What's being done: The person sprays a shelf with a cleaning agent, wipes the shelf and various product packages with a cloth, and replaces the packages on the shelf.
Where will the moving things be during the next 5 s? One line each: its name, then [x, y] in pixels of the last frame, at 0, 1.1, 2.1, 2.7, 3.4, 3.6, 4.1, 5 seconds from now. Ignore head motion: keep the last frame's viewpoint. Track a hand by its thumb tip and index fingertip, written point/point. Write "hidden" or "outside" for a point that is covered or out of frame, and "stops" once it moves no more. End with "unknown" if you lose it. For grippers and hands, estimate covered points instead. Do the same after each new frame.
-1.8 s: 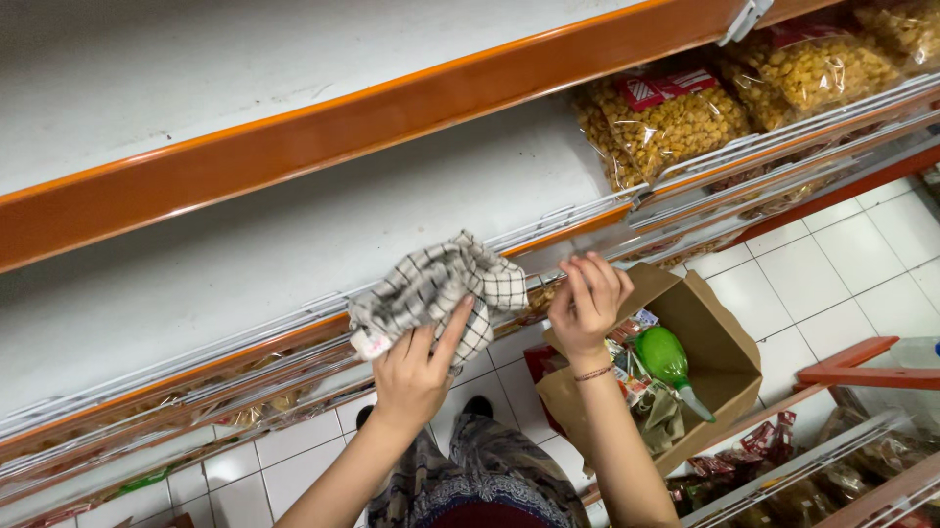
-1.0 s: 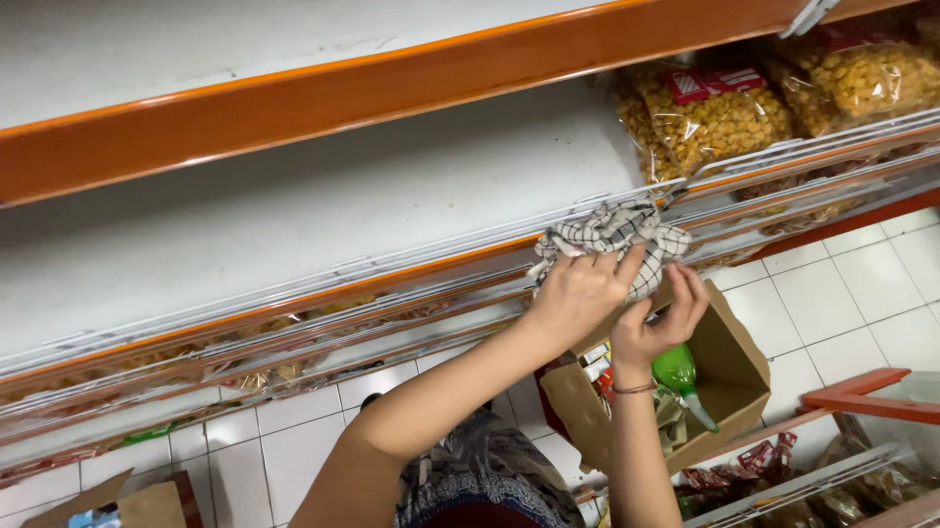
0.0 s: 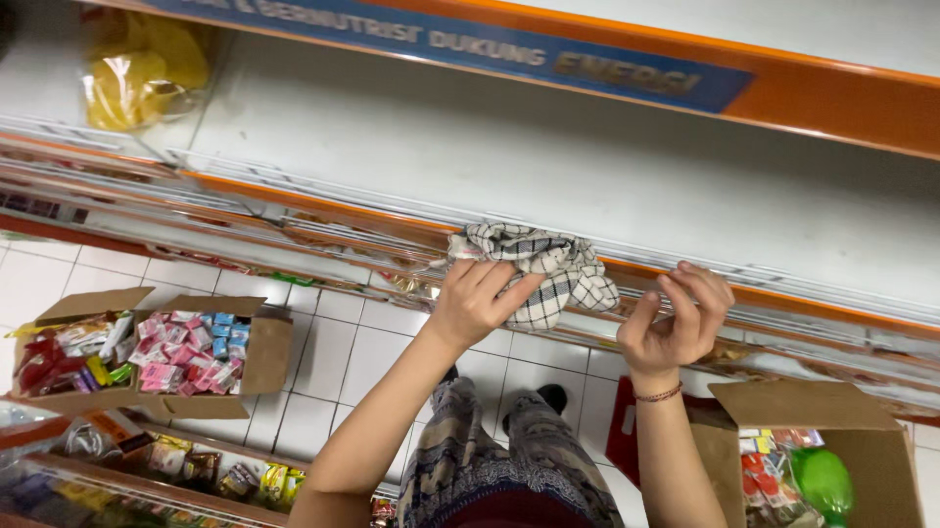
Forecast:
white checkered cloth: [540, 270] outside outside [456, 215] outside outside outside outside
left hand: [518, 284]/[539, 273] [213, 258]/[179, 240] [337, 241]/[302, 219] [525, 281]/[538, 278] [759, 315]/[775, 317] [832, 335]/[847, 336] outside outside
right hand: [659, 289]/[660, 281] [402, 254]/[380, 235] [424, 253]/[394, 232] [594, 304]/[606, 290] [868, 383]/[916, 367] [935, 400]/outside outside outside

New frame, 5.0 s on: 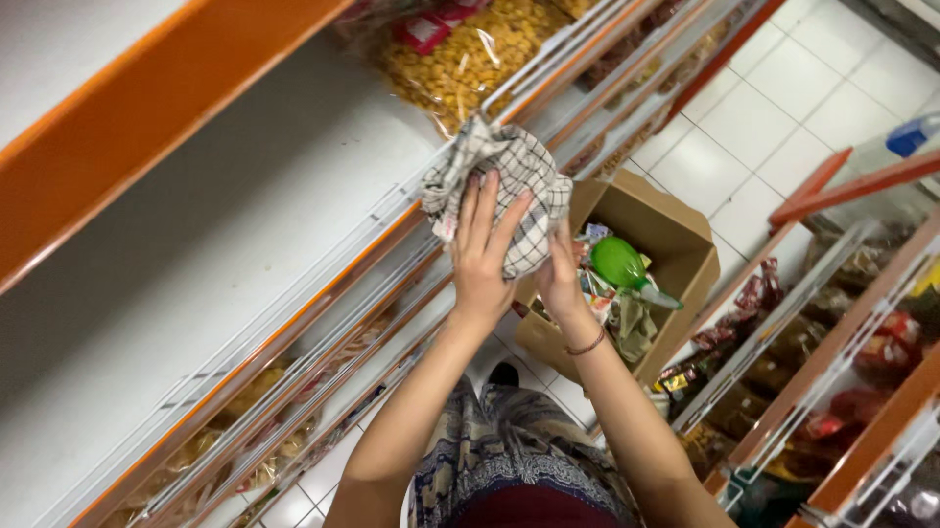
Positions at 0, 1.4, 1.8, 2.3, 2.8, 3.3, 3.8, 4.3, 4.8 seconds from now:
white checkered cloth: [499, 188] [763, 262] [734, 241] stops
olive green cloth: [632, 326] [632, 326] [632, 326] [640, 349] [649, 323] [651, 342] [728, 296] [786, 393] [742, 288]
orange yogurt drink carton: hidden [575, 275] [579, 276] [591, 271] [662, 366] [700, 366] [752, 373] [828, 339] [736, 305]
left hand: [515, 244]/[517, 196] [591, 276]/[579, 262] [589, 275]/[579, 260] [605, 279]/[588, 257] [652, 357]/[702, 359] [679, 307]/[680, 307] [733, 281]/[729, 247] [734, 382]/[810, 366] [748, 323]/[759, 262]
right hand: [550, 240]/[545, 201] [624, 316]/[653, 314] [605, 325]/[633, 296] [651, 359]/[667, 349] [677, 368]/[658, 344] [700, 373]/[694, 348] [747, 369]/[755, 343] [828, 380]/[846, 326] [731, 329]/[736, 287]

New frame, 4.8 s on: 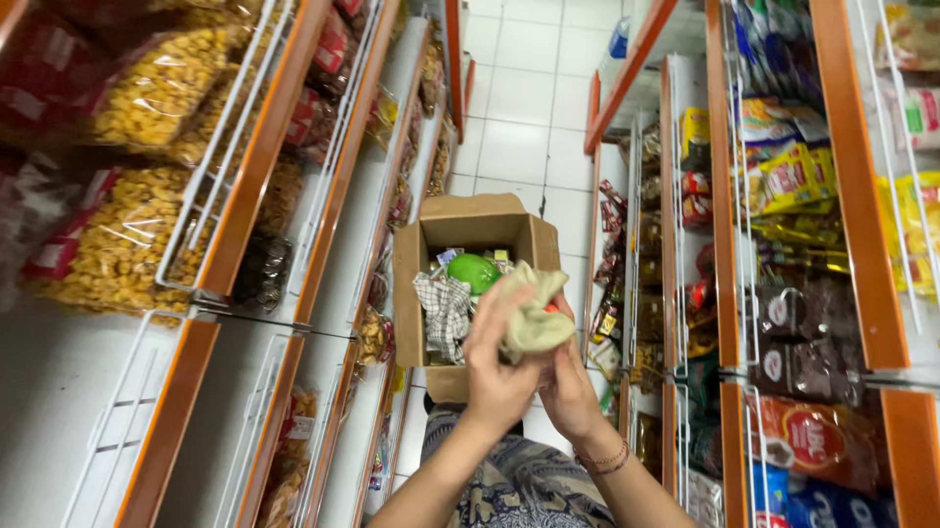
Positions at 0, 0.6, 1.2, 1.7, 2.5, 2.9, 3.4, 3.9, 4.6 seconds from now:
white checkered cloth: [444, 311] [444, 311] [444, 311] [444, 311] [444, 311] [444, 311] [457, 298] [470, 298] [519, 273]
olive green cloth: [532, 311] [441, 334] [444, 282] [551, 229] [547, 276] [557, 329] [535, 317] stops
orange yogurt drink carton: [554, 311] [525, 279] [551, 272] [561, 253] [577, 221] [572, 242] [588, 260] [586, 262] hidden
left hand: [554, 337]/[524, 287] [440, 337]/[429, 316] [466, 295]/[438, 266] [552, 269]/[553, 238] [539, 302]/[540, 273] [527, 315]/[526, 297] [507, 318]/[478, 295] [471, 319]/[465, 298] [544, 327]/[531, 296]
right hand: [556, 339]/[550, 291] [551, 264]/[526, 234] [546, 282]/[515, 242] [554, 232]/[522, 222] [595, 200]/[546, 169] [536, 269]/[570, 212] [581, 266]/[585, 231] [576, 259]/[572, 235] [553, 268]/[513, 262]

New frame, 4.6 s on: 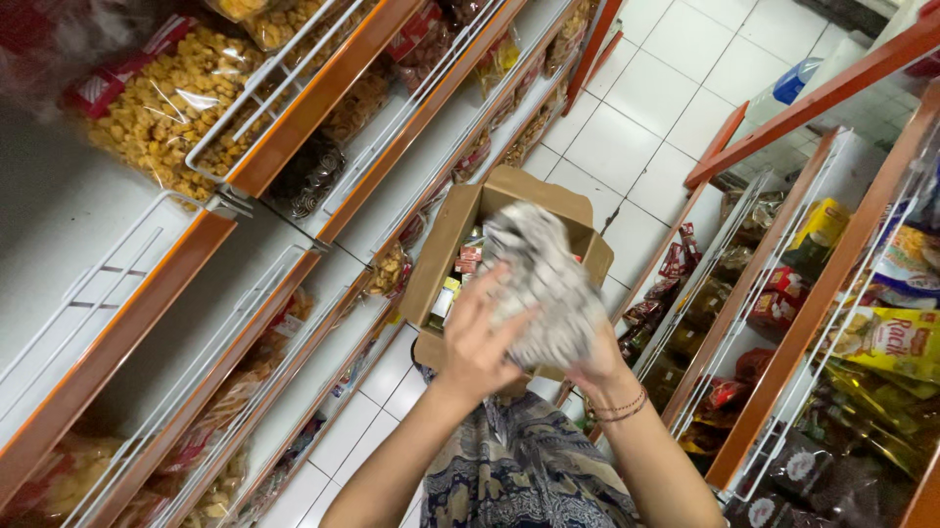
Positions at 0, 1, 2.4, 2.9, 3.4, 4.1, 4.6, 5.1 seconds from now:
white checkered cloth: [540, 286] [514, 313] [509, 321] [493, 303] [473, 300] stops
orange yogurt drink carton: hidden [584, 301] [584, 300] [635, 316] [614, 327] [475, 313] outside outside
left hand: [534, 340]/[537, 305] [524, 365]/[514, 332] [523, 334]/[505, 305] [502, 329]/[483, 295] [603, 358]/[591, 314] [436, 395]/[412, 329] outside unknown
right hand: [573, 286]/[536, 259] [610, 285]/[573, 254] [552, 316]/[600, 270] [621, 307]/[666, 296] [624, 327]/[644, 304] [477, 391]/[485, 289] outside outside

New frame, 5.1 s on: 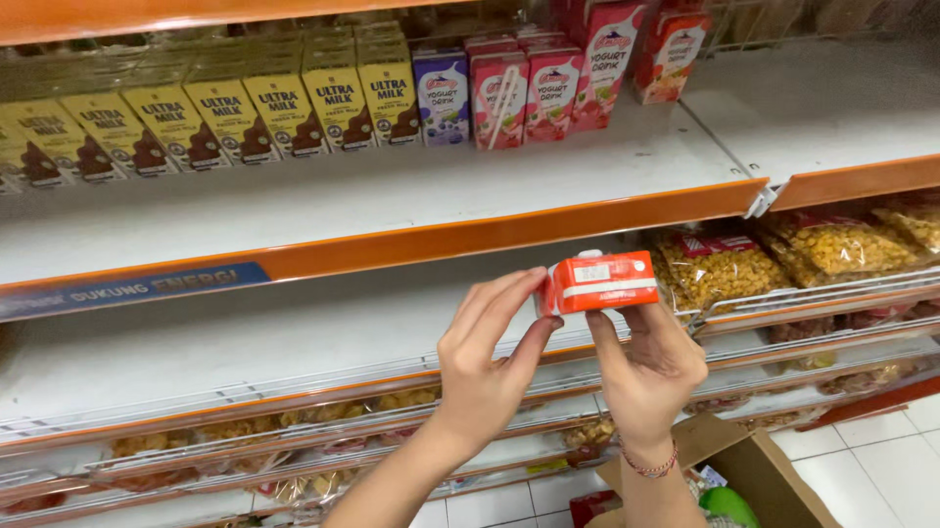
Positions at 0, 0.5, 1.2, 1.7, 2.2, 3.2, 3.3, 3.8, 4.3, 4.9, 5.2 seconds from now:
orange yogurt drink carton: [599, 285] [733, 166] [716, 161] stops
orange yogurt drink carton: hidden hidden hidden hidden hidden outside outside outside outside [854, 366] [835, 236]
left hand: [553, 322]/[540, 274] [700, 191]/[700, 163] [715, 174]/[705, 149] [739, 212]/[752, 182] [777, 439]/[791, 427] outside outside outside outside/[796, 513] [813, 395]/[812, 344] [775, 266]/[795, 219]
right hand: [593, 314]/[620, 276] [744, 184]/[774, 151] [738, 183]/[763, 144] [784, 201]/[819, 166] [883, 458]/[897, 447] outside outside outside outside [825, 396]/[854, 363] [789, 263]/[826, 228]

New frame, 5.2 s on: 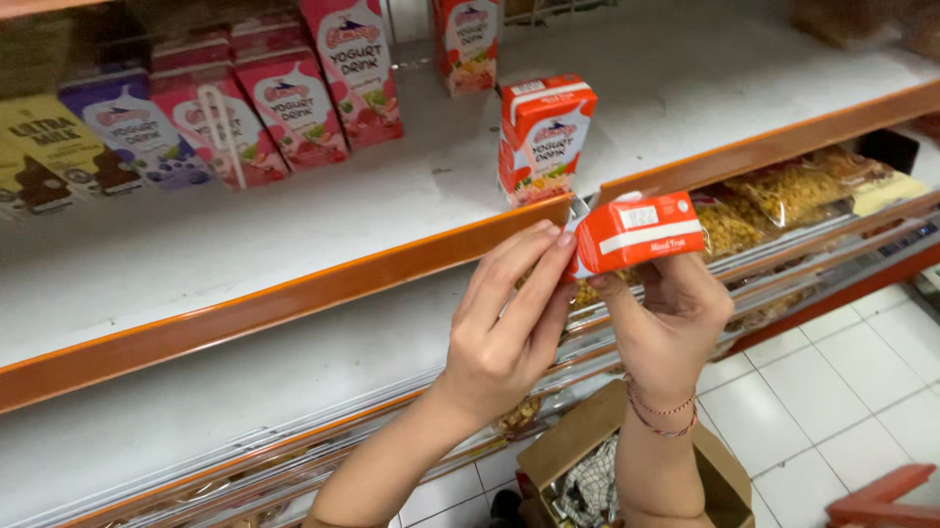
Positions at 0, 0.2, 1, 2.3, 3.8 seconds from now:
orange yogurt drink carton: [545, 142] [545, 142] [545, 142] [535, 109] [563, 90]
orange yogurt drink carton: [632, 238] [629, 179] [588, 141] [569, 156] [577, 140]
left hand: [569, 282]/[567, 237] [568, 235]/[558, 185] [558, 196]/[536, 142] [536, 210]/[517, 138] [678, 331]/[699, 301]
right hand: [598, 265]/[630, 225] [595, 216]/[618, 169] [587, 172]/[591, 141] [574, 181]/[582, 132] [724, 301]/[751, 271]

